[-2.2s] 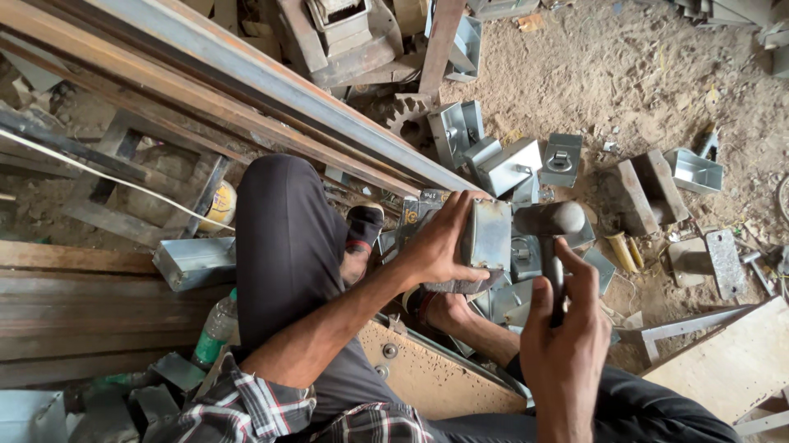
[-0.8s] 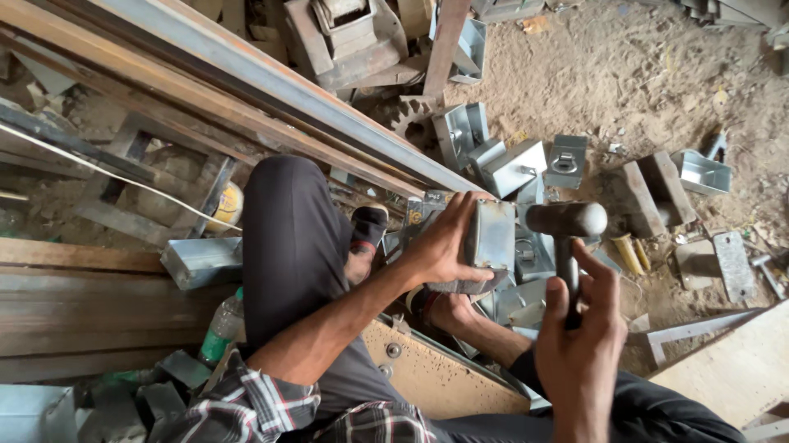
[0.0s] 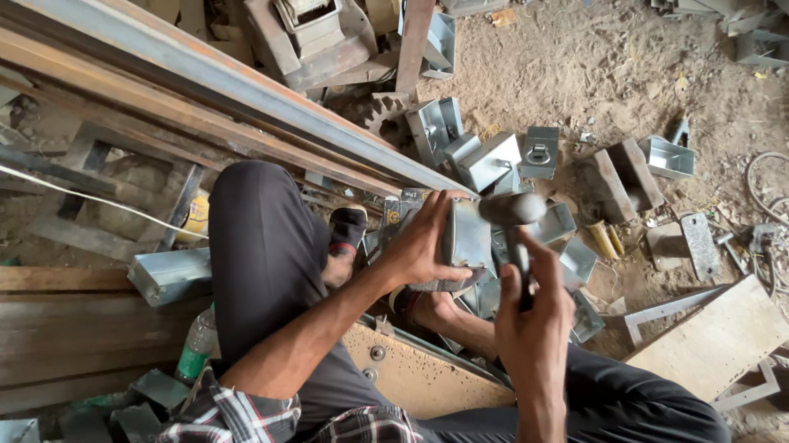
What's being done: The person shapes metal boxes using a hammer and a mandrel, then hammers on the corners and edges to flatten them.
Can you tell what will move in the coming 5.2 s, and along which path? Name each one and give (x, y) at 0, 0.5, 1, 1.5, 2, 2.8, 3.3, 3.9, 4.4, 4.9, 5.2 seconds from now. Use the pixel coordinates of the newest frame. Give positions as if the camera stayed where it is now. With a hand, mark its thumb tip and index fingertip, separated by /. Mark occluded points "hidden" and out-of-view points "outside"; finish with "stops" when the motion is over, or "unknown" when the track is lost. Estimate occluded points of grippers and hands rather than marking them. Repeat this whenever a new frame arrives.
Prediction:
steel hammer: (518, 246) (539, 239) (529, 266) (514, 296) (485, 320) (474, 323) (454, 329) (452, 332) (456, 328) (471, 328) (474, 317)
large galvanized sheet-metal box: (466, 235) (466, 229) (466, 229) (446, 208) (403, 173) (384, 160) (394, 161) (392, 161) (398, 169) (420, 191) (421, 190)
left hand: (469, 280)/(461, 192) (469, 277)/(461, 188) (466, 280)/(455, 186) (457, 204)/(437, 156) (405, 144)/(402, 139) (378, 129)/(376, 121) (382, 129)/(395, 125) (402, 147)/(393, 132) (420, 163)/(408, 147) (447, 187)/(438, 159) (445, 184)/(424, 148)
right hand: (519, 263)/(537, 232) (533, 264)/(546, 233) (525, 287)/(541, 256) (522, 298)/(527, 276) (493, 315)/(501, 305) (485, 319)/(478, 320) (458, 322)/(453, 318) (457, 329)/(452, 322) (458, 321)/(456, 318) (479, 317)/(475, 319) (486, 312)/(480, 311)

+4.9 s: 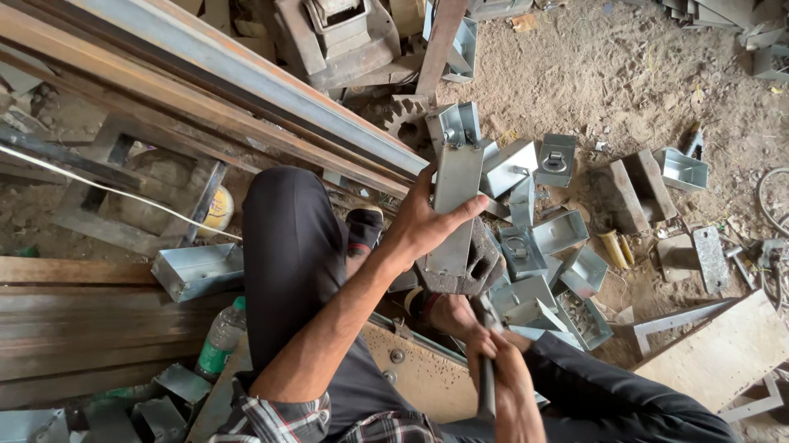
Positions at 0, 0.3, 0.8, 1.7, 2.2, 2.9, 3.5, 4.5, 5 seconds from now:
steel hammer: (487, 341) (491, 330) (520, 341) (524, 331) (533, 341) (532, 343) (535, 345) (523, 306) (507, 270)
large galvanized sheet-metal box: (454, 207) (455, 206) (452, 199) (464, 355) (448, 390) (453, 379) (451, 373) (451, 384) (451, 384)
hexagonal iron mandrel block with hole: (469, 258) (469, 258) (469, 258) (469, 258) (469, 258) (469, 258) (469, 258) (446, 246) (455, 247)
left hand: (485, 206)/(470, 175) (481, 202)/(456, 164) (477, 196)/(454, 166) (459, 388)/(481, 328) (445, 416)/(465, 366) (477, 381)/(470, 344) (487, 346)/(476, 343) (435, 234)/(437, 196) (439, 235)/(432, 203)
right hand: (495, 330)/(492, 333) (503, 326)/(497, 324) (520, 336)/(520, 321) (528, 329)/(529, 305) (535, 341)/(541, 320) (535, 340)/(540, 322) (538, 339)/(540, 321) (500, 302)/(512, 291) (485, 271)/(494, 258)

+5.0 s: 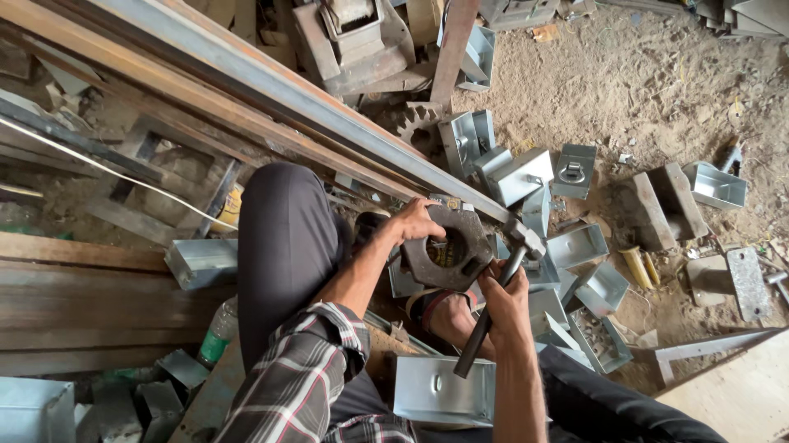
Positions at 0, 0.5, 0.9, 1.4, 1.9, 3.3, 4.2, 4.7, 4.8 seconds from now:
steel hammer: (507, 276) (507, 266) (502, 263) (502, 268) (504, 251) stops
left hand: (441, 238)/(437, 206) (441, 236)/(435, 202) (438, 239)/(427, 205) (437, 240)/(432, 206) (436, 233)/(426, 203) (435, 230)/(429, 202) (437, 230)/(421, 200) (437, 229)/(429, 213) (436, 230)/(431, 219)
right hand: (484, 275)/(495, 262) (467, 261)/(501, 261) (473, 259)/(498, 261) (472, 260)/(494, 260) (479, 250)/(498, 248) (477, 248)/(494, 244) (475, 251)/(496, 247) (475, 251)/(494, 254) (475, 253)/(494, 255)

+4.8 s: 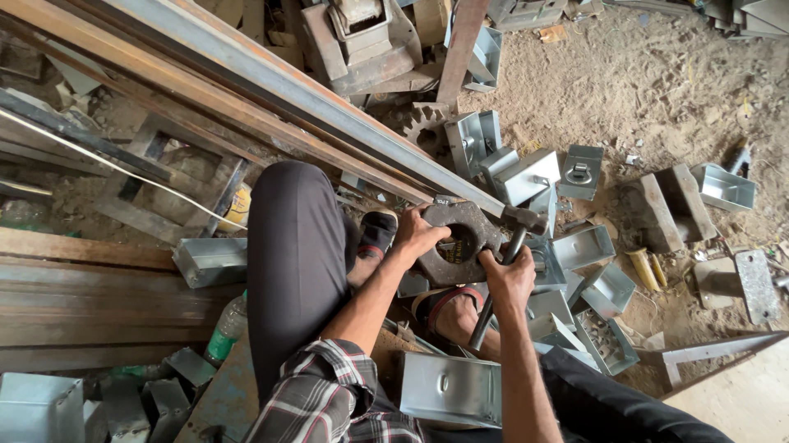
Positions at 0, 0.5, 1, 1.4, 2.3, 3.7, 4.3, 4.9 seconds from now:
steel hammer: (510, 253) (511, 252) (511, 252) (520, 262) (579, 341) (546, 308) (545, 327) (558, 306)
large galvanized sheet-metal box: (450, 389) (450, 389) (450, 389) (450, 389) (487, 286) (495, 275) (510, 310) (493, 234)
left hand: (446, 230)/(441, 218) (452, 209)/(443, 212) (435, 193)/(422, 222) (461, 202)/(452, 190) (483, 254)/(479, 250) (497, 258)/(497, 252) (505, 299)/(522, 293) (509, 269)/(468, 197)
right hand: (484, 253)/(504, 255) (487, 248)/(500, 252) (488, 248)/(499, 249) (496, 254)/(502, 254) (573, 325)/(566, 330) (534, 295)/(535, 299) (542, 311)/(543, 318) (564, 304)/(545, 297)

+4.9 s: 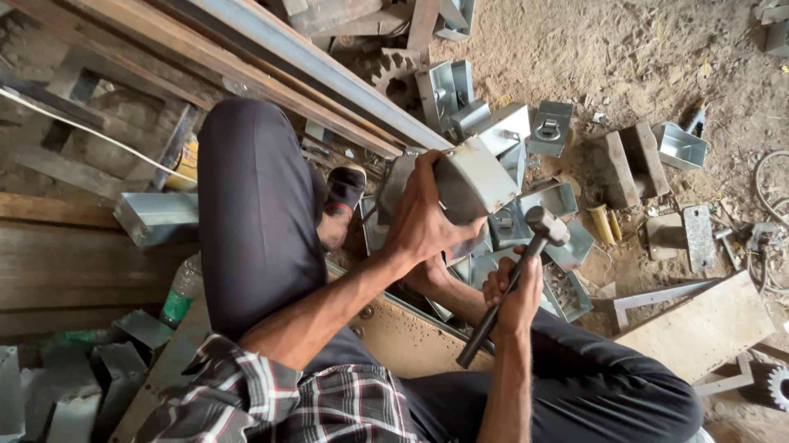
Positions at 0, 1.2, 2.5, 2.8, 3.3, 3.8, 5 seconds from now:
steel hammer: (528, 260) (567, 264) (468, 295) (483, 292) (498, 308) (528, 252) (504, 269)
large galvanized sheet-metal box: (469, 185) (455, 174) (432, 199) (452, 199) (447, 174) (467, 174) (474, 182)
left hand: (482, 224)/(442, 147) (470, 207)/(419, 153) (435, 194)/(412, 163) (458, 189)/(433, 179) (443, 147)/(443, 155) (468, 141)/(463, 166) (477, 162)/(484, 160)
right hand: (533, 258)/(514, 251) (526, 268)/(573, 277) (462, 291)/(471, 281) (477, 290)/(486, 281) (484, 295)/(494, 286) (525, 258)/(543, 239) (504, 268)/(515, 255)

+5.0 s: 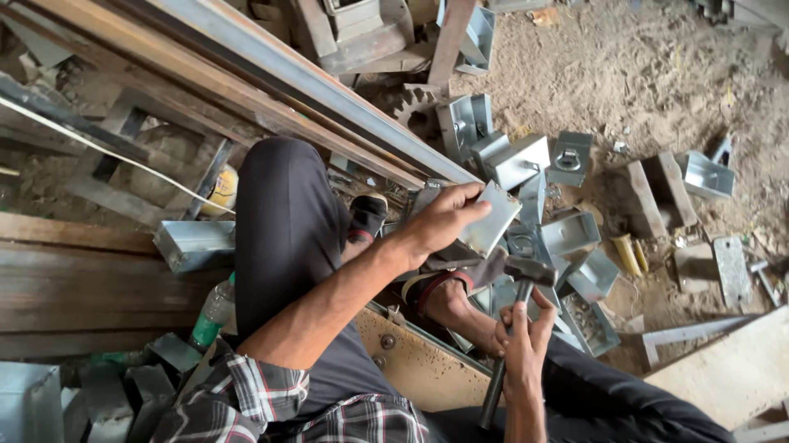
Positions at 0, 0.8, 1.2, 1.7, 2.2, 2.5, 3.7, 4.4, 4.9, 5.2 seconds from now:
steel hammer: (520, 305) (611, 264) (511, 281) (495, 281) (456, 265) (453, 274) (495, 276) stops
large galvanized sheet-metal box: (485, 221) (474, 213) (465, 228) (441, 176) (438, 170) (441, 184) (446, 109) (491, 127) (537, 224) (533, 242)
left hand: (487, 201)/(495, 199) (485, 180)/(478, 194) (470, 180)/(474, 192) (441, 147)/(448, 163) (434, 143)/(436, 153) (437, 150)/(442, 167) (433, 59)/(440, 70) (493, 194)/(504, 181) (510, 287)/(514, 283) (532, 254)/(525, 193)
right hand: (520, 305)/(531, 290) (591, 280)/(622, 262) (504, 283)/(519, 264) (493, 288)/(504, 268) (456, 269)/(472, 264) (462, 276)/(461, 267) (413, 387)/(426, 395) (531, 290)/(511, 266) (544, 298)/(531, 256) (551, 303)/(526, 271)

